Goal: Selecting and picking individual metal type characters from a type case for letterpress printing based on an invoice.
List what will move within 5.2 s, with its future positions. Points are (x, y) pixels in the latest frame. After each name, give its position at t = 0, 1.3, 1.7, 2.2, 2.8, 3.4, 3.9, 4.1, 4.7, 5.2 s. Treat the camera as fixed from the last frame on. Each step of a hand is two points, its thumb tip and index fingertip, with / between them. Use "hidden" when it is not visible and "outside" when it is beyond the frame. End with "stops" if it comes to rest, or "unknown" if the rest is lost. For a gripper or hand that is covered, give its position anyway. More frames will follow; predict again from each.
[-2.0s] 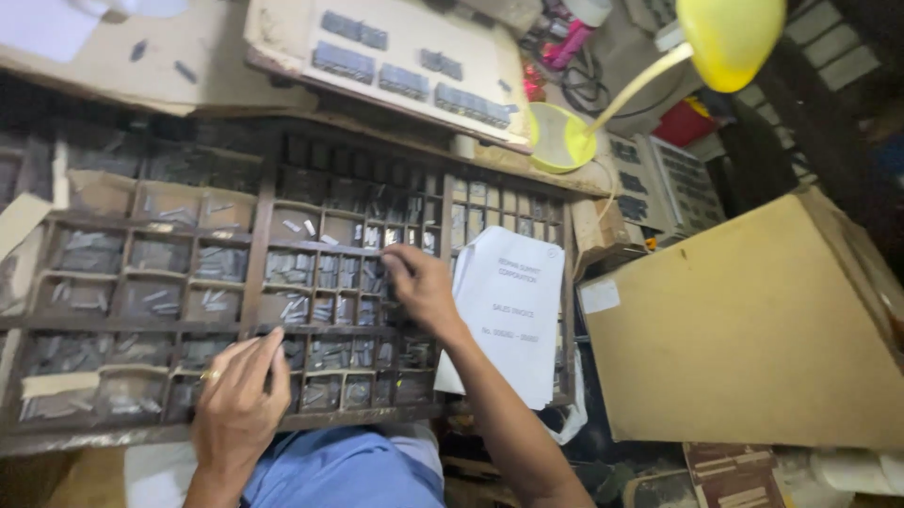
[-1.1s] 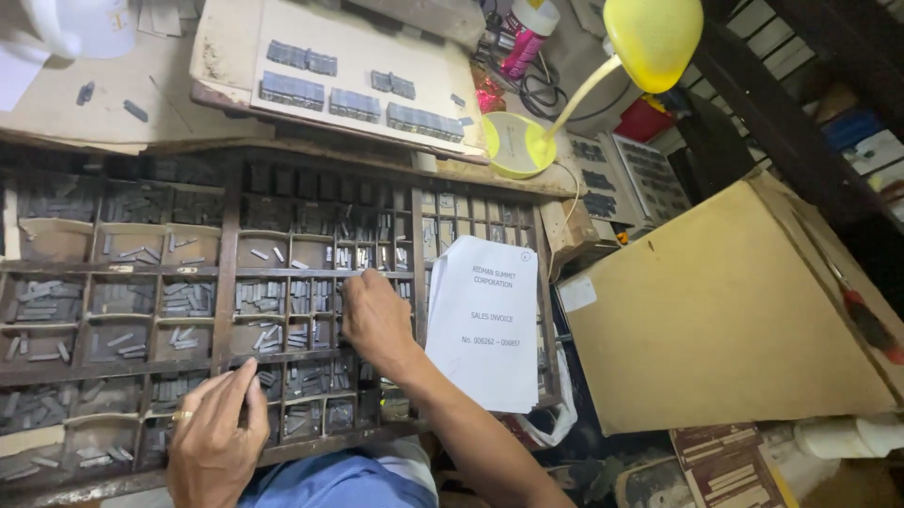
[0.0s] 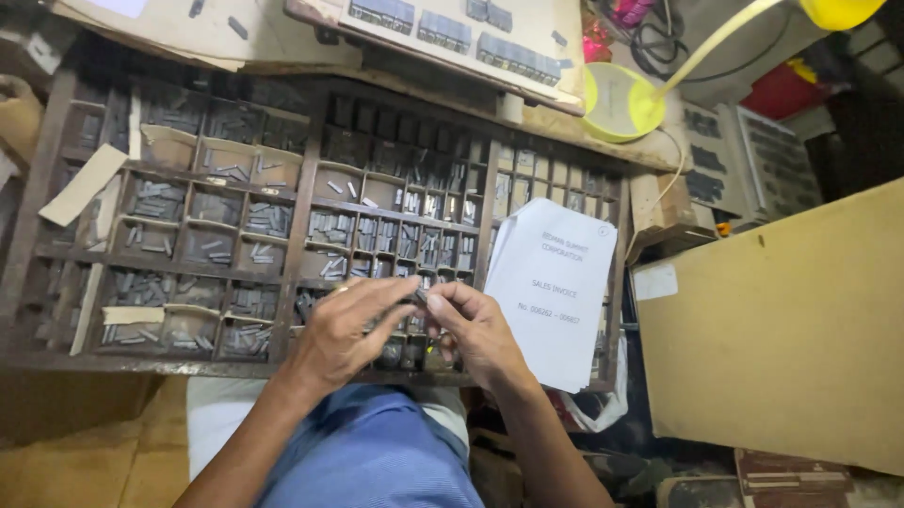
small row of metal type pieces: (420, 296) (424, 348) (423, 347) (385, 320) hidden hidden hidden (462, 322) (499, 315) (508, 304)
left hand: (408, 306)/(416, 290) (422, 358)/(416, 321) (421, 355)/(416, 321) (372, 338)/(385, 313) (356, 329)/(365, 305) (356, 319)/(367, 310) (387, 273)/(399, 262) (412, 245)/(420, 234) (421, 230)/(418, 220) (477, 302)/(485, 272)
right hand: (431, 299)/(422, 302) (435, 358)/(424, 348) (431, 357)/(421, 346) (427, 312)/(420, 305) (406, 252)/(409, 244) (406, 233)/(416, 224) (456, 299)/(460, 296) (467, 321)/(467, 312) (509, 319)/(504, 304) (513, 313)/(513, 302)

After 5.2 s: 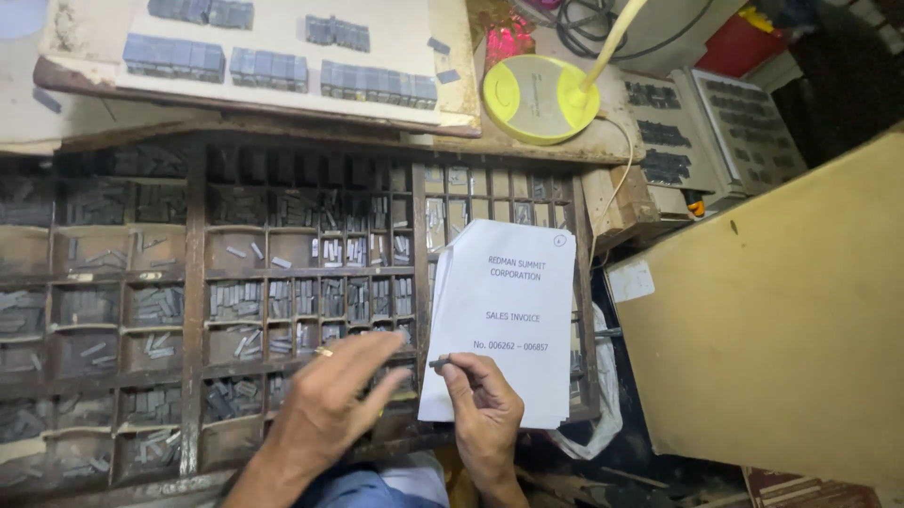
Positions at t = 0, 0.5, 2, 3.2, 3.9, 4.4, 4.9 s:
small row of metal type pieces: (439, 363) (408, 389) (228, 386) (187, 392) (182, 393) (178, 398) (174, 390)
left hand: (400, 370)/(399, 336) (394, 400)/(399, 375) (232, 401)/(231, 383) (195, 401)/(176, 384) (186, 401)/(179, 384) (184, 403)/(176, 387) (180, 397)/(170, 383)
right hand: (447, 373)/(446, 359) (413, 403)/(427, 378) (339, 359)/(334, 343) (350, 300)/(341, 292) (351, 304)/(342, 289) (361, 315)/(344, 304) (354, 299)/(341, 289)

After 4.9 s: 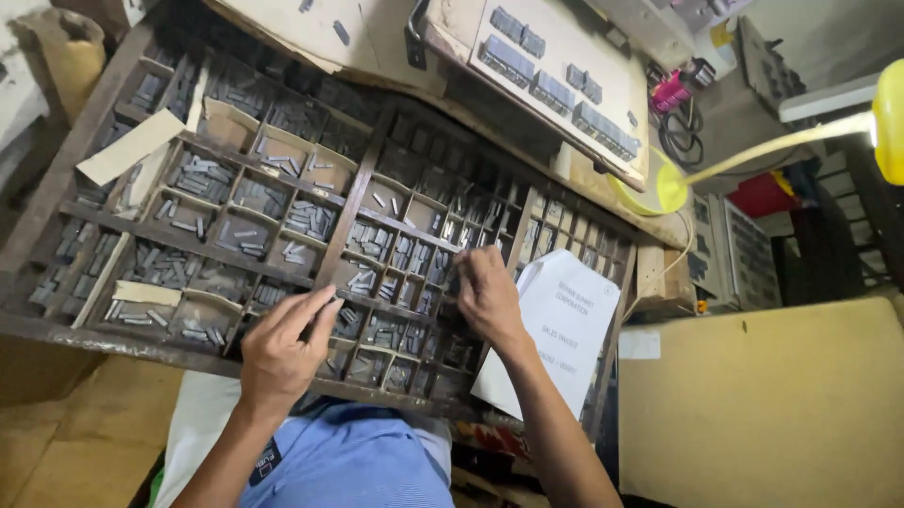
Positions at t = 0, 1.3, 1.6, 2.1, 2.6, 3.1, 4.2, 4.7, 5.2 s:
small row of metal type pieces: (338, 296) (332, 298) (328, 296) (352, 314) (458, 373) (435, 374) (458, 329) (455, 317) (453, 314)
single metal type piece: hidden hidden hidden (471, 335) (459, 362) hidden hidden hidden hidden
left hand: (339, 304)/(337, 289) (337, 306)/(335, 291) (331, 306)/(324, 287) (355, 324)/(349, 309) (443, 388)/(457, 361) (432, 387)/(432, 355) (456, 335)/(466, 303) (451, 321)/(458, 290) (450, 321)/(456, 290)
right hand: (465, 278)/(457, 267) (457, 285)/(441, 273) (449, 272)/(448, 267) (482, 343)/(477, 327) (467, 369)/(463, 353) (447, 386)/(435, 367) (457, 341)/(455, 330) (454, 329)/(453, 320) (453, 327)/(452, 316)

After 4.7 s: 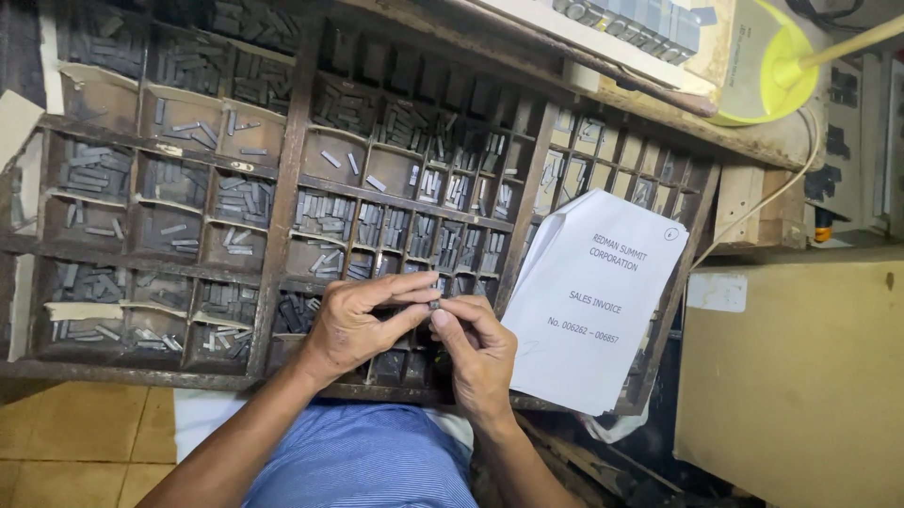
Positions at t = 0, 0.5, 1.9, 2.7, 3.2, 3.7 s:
small row of metal type pieces: (435, 303) (433, 300) (468, 316) (467, 397) (471, 402) hidden
left hand: (429, 310)/(433, 272) (429, 309)/(431, 270) (401, 277)/(402, 259) (390, 241)/(389, 236) (393, 229)/(389, 234) (158, 244)/(162, 232)
right hand: (437, 317)/(436, 305) (435, 315)/(435, 300) (473, 323)/(475, 312) (472, 405)/(471, 385) (478, 409)/(476, 389) (506, 429)/(501, 413)

